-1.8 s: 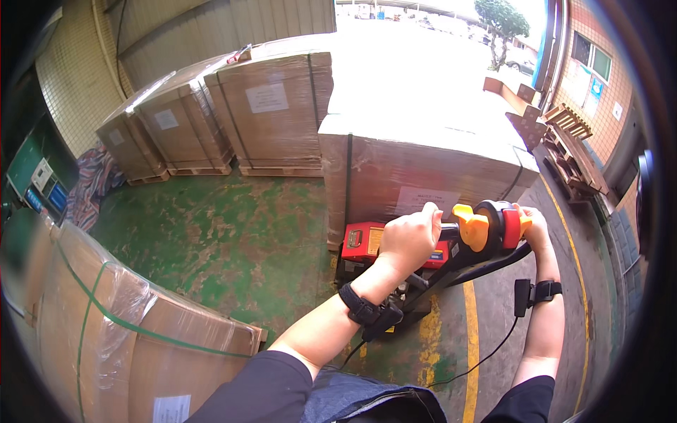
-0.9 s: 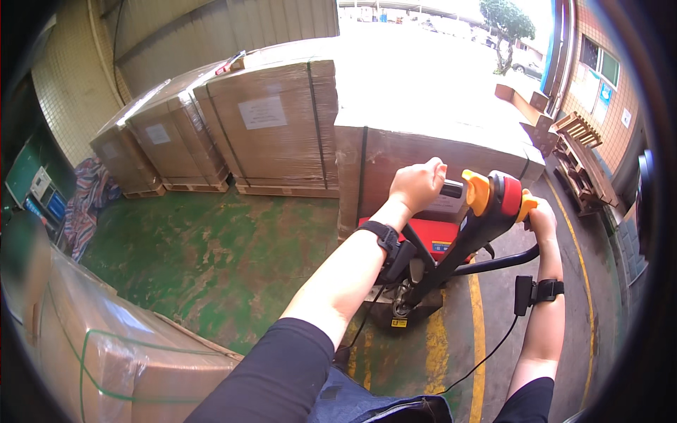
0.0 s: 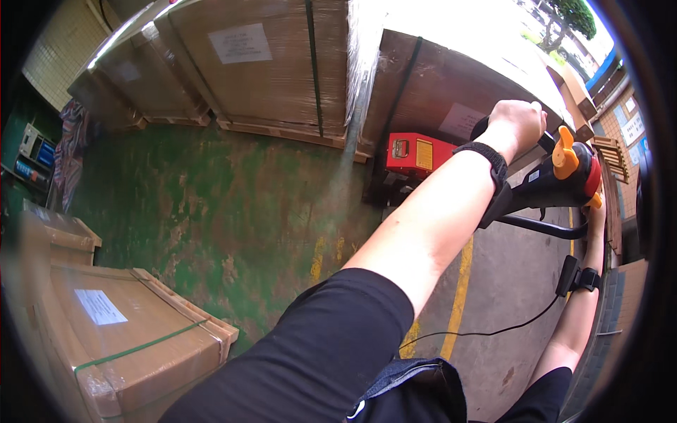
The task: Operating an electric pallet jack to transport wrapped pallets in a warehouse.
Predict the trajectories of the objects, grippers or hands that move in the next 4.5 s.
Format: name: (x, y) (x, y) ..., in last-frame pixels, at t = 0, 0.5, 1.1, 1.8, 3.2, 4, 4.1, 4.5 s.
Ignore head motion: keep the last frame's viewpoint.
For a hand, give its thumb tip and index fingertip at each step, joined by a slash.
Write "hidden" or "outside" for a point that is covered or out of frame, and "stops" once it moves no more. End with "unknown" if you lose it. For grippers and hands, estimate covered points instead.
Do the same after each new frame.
red electric pallet jack: (421, 169) (434, 165) (455, 158) (455, 156) (434, 94) (462, 110) (463, 108) (492, 130)
wrapped carton pallet with dark straps: (460, 90) (469, 91) (475, 94) (475, 96) (466, 78) (469, 84) stops
left hand: (547, 119)/(537, 123) (527, 206)/(515, 204) (521, 203)/(515, 202) (525, 197)/(518, 195) (462, 100)/(463, 104) (458, 111)/(459, 116) (454, 105)/(454, 111) (447, 103)/(450, 108)
right hand: (594, 197)/(588, 194) (588, 269)/(575, 261) (579, 277)/(565, 272) (579, 258)/(565, 261) (537, 217)/(523, 226) (500, 228)/(489, 227) (512, 213)/(495, 228) (507, 218)/(502, 212)

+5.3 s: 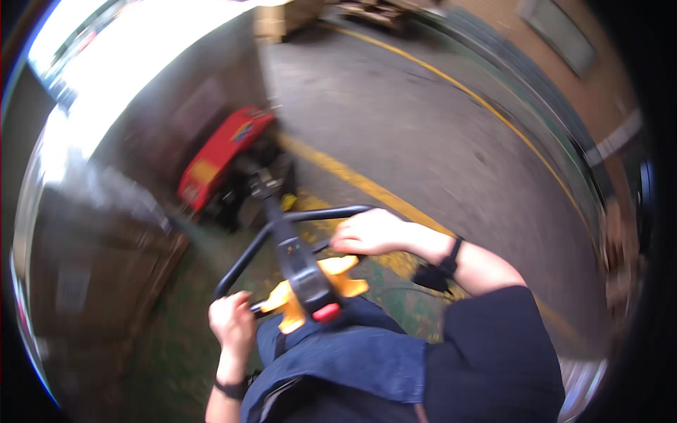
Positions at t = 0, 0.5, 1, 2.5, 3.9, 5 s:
red electric pallet jack: (235, 164) (254, 260) (283, 234) (489, 310) (567, 340) (591, 340)
left hand: (244, 300)/(245, 295) (319, 361)/(303, 357) (490, 370)/(490, 366) (550, 249)/(548, 250) (588, 286)/(587, 286) (596, 341)/(595, 342)
right hand: (340, 250)/(338, 248) (337, 233)/(326, 221) (274, 200)/(268, 194) (496, 339)/(490, 335) (560, 370)/(557, 373) (591, 340)/(591, 338)

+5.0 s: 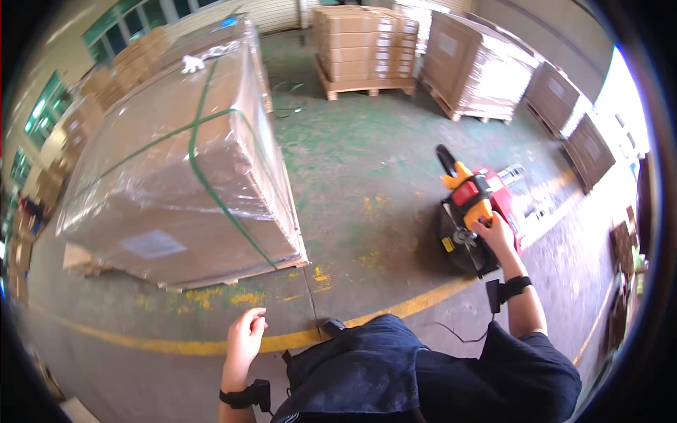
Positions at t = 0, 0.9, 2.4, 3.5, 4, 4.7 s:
red electric pallet jack: (481, 217) (387, 323) (363, 276) (509, 277) (560, 262) (596, 233)
left hand: (263, 319)/(265, 311) (325, 320)/(329, 314) (435, 226)/(437, 237) (570, 209)/(565, 221) (602, 212)/(598, 220) (617, 201)/(615, 202)
right hand: (474, 224)/(486, 221) (412, 407)/(419, 396) (464, 389)/(468, 376) (579, 326)/(581, 313) (609, 295)/(608, 290) (626, 252)/(626, 243)

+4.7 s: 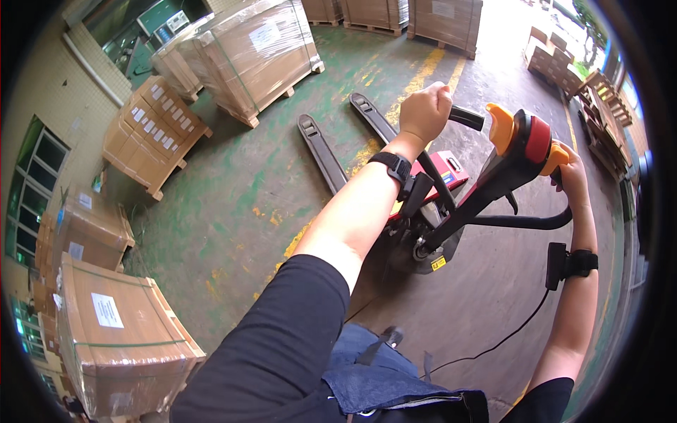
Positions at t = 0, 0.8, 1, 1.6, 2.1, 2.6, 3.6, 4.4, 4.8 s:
red electric pallet jack: (428, 196) (421, 97) (415, 72) (367, 27) (328, 21) (308, 12) (312, 13) (321, 20) (320, 16)
left hand: (445, 90)/(447, 93) (461, 29)/(458, 32) (444, 19)/(442, 21) (368, 0)/(368, 4) (297, 4)/(298, 9) (267, 15)/(269, 20) (293, 30)/(295, 36) (360, 46)/(362, 53) (363, 36)/(364, 40)
right hand: (558, 161)/(547, 140) (523, 56)/(522, 49) (491, 37)/(487, 27) outside outside outside/(305, 3) (324, 15)/(328, 21) (369, 27)/(372, 31) (369, 27)/(372, 29)

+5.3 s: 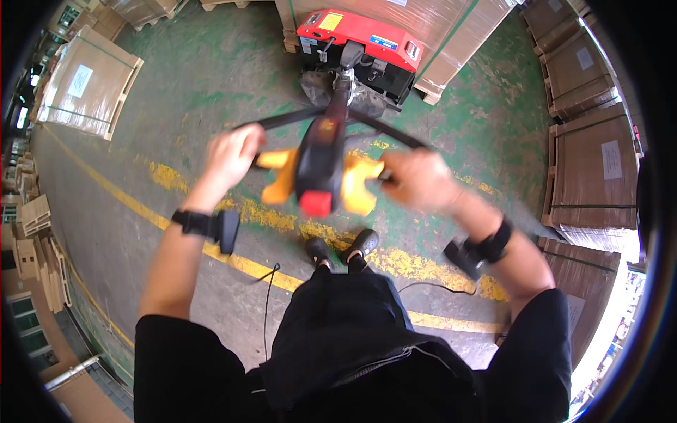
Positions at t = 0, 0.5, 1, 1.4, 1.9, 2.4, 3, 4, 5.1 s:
red electric pallet jack: (354, 53) (336, 50) (350, 39) (349, 31) (351, 31) (360, 38) (346, 48) (354, 81) (374, 48)
left hand: (258, 134)/(260, 140) (286, 190)/(283, 191) (285, 229)/(281, 231) (282, 208)/(279, 209) (273, 135)/(275, 140) (277, 222)/(275, 224) (286, 250)/(282, 252) (296, 257)/(290, 258) (280, 180)/(277, 185)
right hand: (386, 189)/(390, 175) (392, 236)/(392, 222) (361, 265)/(362, 257) (361, 253)/(358, 243) (378, 189)/(375, 176) (367, 258)/(356, 248) (348, 274)/(346, 271) (352, 277)/(353, 275) (350, 221)/(362, 210)

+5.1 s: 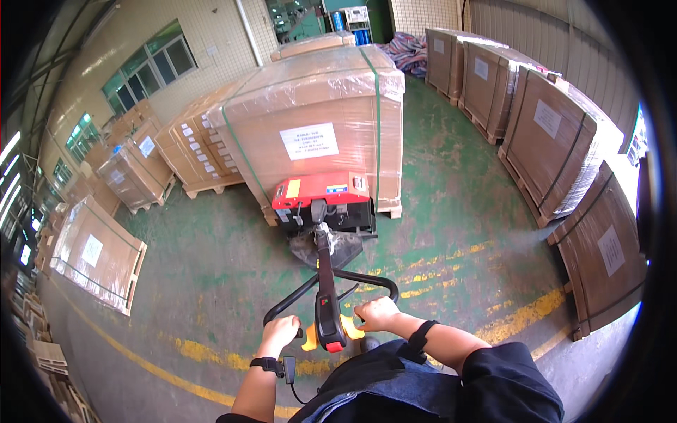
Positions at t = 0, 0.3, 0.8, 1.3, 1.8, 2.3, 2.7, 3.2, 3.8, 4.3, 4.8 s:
red electric pallet jack: (322, 203) (314, 208) (285, 251) (288, 332) outside outside hidden hidden hidden hidden hidden
wrapped carton pallet with green straps: (312, 132) (312, 132) (280, 166) (271, 233) (231, 370) outside outside outside outside outside outside
left hand: (295, 319)/(295, 325) (298, 319)/(298, 325) (295, 364)/(294, 365) (267, 420)/(268, 418) outside outside unknown
right hand: (359, 328)/(365, 317) (362, 327)/(368, 317) (364, 378)/(366, 369) outside outside unknown

